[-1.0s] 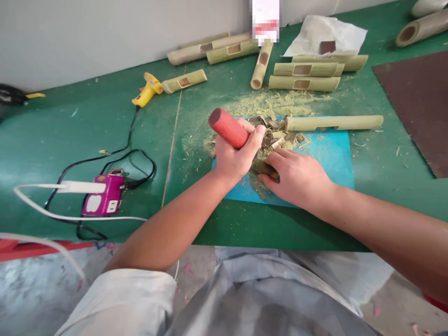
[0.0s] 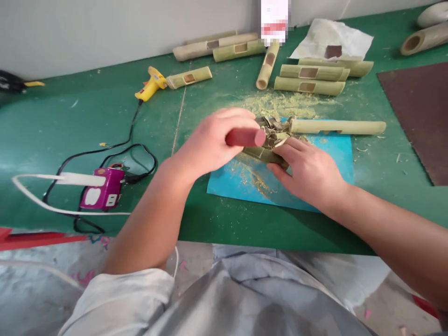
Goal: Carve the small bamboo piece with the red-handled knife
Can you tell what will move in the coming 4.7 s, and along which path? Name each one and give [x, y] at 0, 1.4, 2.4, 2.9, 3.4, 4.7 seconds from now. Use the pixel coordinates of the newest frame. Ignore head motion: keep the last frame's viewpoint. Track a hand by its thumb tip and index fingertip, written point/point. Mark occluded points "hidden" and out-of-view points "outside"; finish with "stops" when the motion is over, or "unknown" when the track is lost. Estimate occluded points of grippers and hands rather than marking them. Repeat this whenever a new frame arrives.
red-handled carving knife: [244, 137] [188, 85] [189, 88] [255, 136] [264, 169] [238, 149]
small dark green bamboo piece: [265, 155] [198, 36] [203, 38] [291, 131] [286, 165] [269, 175]
blue work mat: [282, 171] [268, 140] [283, 159] [285, 166] stops
left hand: [256, 143]/[260, 134] [202, 77]/[190, 83] [203, 83]/[194, 69] [250, 140]/[260, 135] [255, 165]/[268, 160] [267, 156]/[262, 155]
right hand: [273, 162]/[275, 163] [278, 129]/[284, 139] [275, 192]/[281, 200] [331, 126]/[323, 125] [280, 167]/[283, 163] [282, 176]/[276, 173]

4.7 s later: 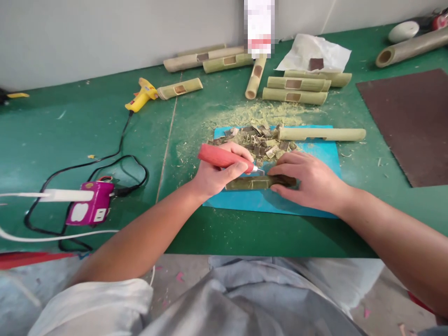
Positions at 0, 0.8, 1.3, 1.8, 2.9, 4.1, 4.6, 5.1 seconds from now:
red-handled carving knife: [227, 160] [228, 176] [227, 181] [219, 184] [219, 183] [224, 178] [225, 181] [205, 174]
left hand: [255, 167]/[251, 164] [261, 180]/[261, 182] [263, 191]/[262, 183] [258, 182]/[253, 188] [257, 183]/[257, 187] [260, 183]/[259, 178] [266, 189]/[261, 185] [252, 173]/[241, 182]

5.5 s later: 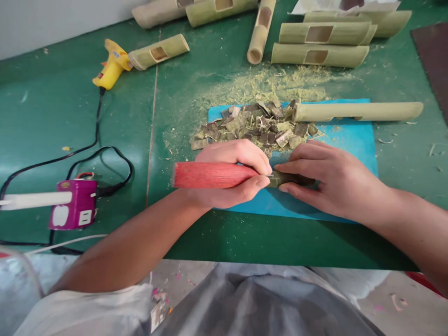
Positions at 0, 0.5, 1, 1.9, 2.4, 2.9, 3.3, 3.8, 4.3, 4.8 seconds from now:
red-handled carving knife: [218, 175] [215, 184] [204, 174] [212, 184] [224, 181] [224, 175] [223, 177] [218, 186] [221, 181] [213, 191]
left hand: [274, 181]/[269, 178] [271, 180]/[266, 190] [267, 174]/[260, 177] [270, 180]/[263, 190] [281, 191]/[274, 186] [275, 199]/[274, 181] [277, 188]/[274, 182] [273, 181]/[268, 190] [276, 186]/[273, 185] [270, 182]/[263, 193]

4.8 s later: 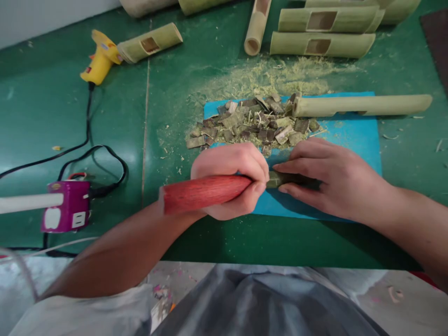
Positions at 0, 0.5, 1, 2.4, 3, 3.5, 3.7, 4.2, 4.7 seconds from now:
red-handled carving knife: [209, 192] [186, 182] [199, 177] [203, 177] [190, 175] [204, 177] [192, 173] [194, 174] [210, 178]
left hand: [269, 182]/[262, 194] [259, 176]/[245, 183] [265, 172]/[257, 183] [265, 172]/[260, 183] [259, 169]/[249, 180] [265, 173]/[260, 186] [262, 172]/[251, 185] [265, 177]/[252, 179] [260, 208]/[264, 182]

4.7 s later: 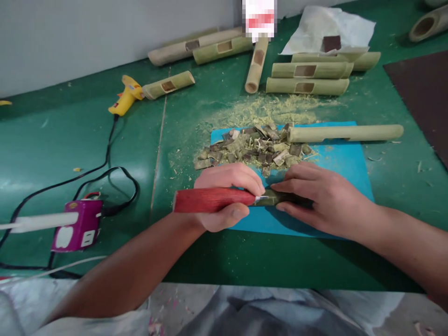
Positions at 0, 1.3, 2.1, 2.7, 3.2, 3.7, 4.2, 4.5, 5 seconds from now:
red-handled carving knife: [217, 200] [210, 192] [223, 199] [218, 202] [222, 198] [209, 213] [216, 192] [221, 199] [219, 202]
left hand: [259, 226]/[262, 202] [266, 198]/[259, 196] [270, 207]/[266, 201] [268, 205]/[265, 205] [272, 211]/[266, 203] [262, 203]/[254, 213] [263, 209]/[260, 198] [268, 211]/[267, 200] [263, 203]/[263, 207]

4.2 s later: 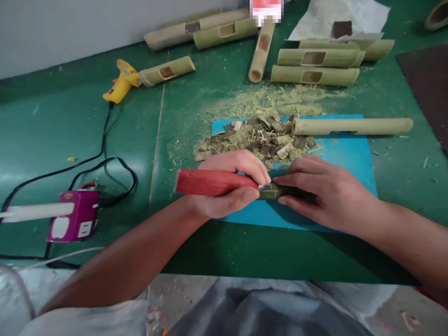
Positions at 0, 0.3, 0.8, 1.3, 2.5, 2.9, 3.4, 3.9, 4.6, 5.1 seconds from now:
red-handled carving knife: [219, 183] [224, 190] [222, 194] [211, 191] [196, 183] [201, 183] [200, 179] [214, 173] [217, 177] [236, 202]
small dark green bamboo piece: [269, 191] [272, 193] [272, 192] [270, 191] [267, 192] [267, 191] [267, 192] [268, 187] [270, 187] [288, 196]
left hand: [270, 201]/[265, 191] [273, 204]/[272, 193] [268, 196]/[268, 200] [271, 192]/[258, 198] [252, 181]/[246, 189] [255, 179]/[249, 187] [258, 179]/[250, 187] [264, 168]/[253, 178] [280, 173]/[257, 178] [296, 194]/[277, 199]
right hand: [280, 196]/[272, 188] [279, 195]/[272, 189] [279, 195]/[271, 190] [279, 195]/[270, 189] [280, 195]/[272, 186] [279, 195]/[271, 186] [280, 196]/[271, 187] [279, 194]/[269, 183] [278, 194]/[271, 183] [281, 196]/[283, 196]

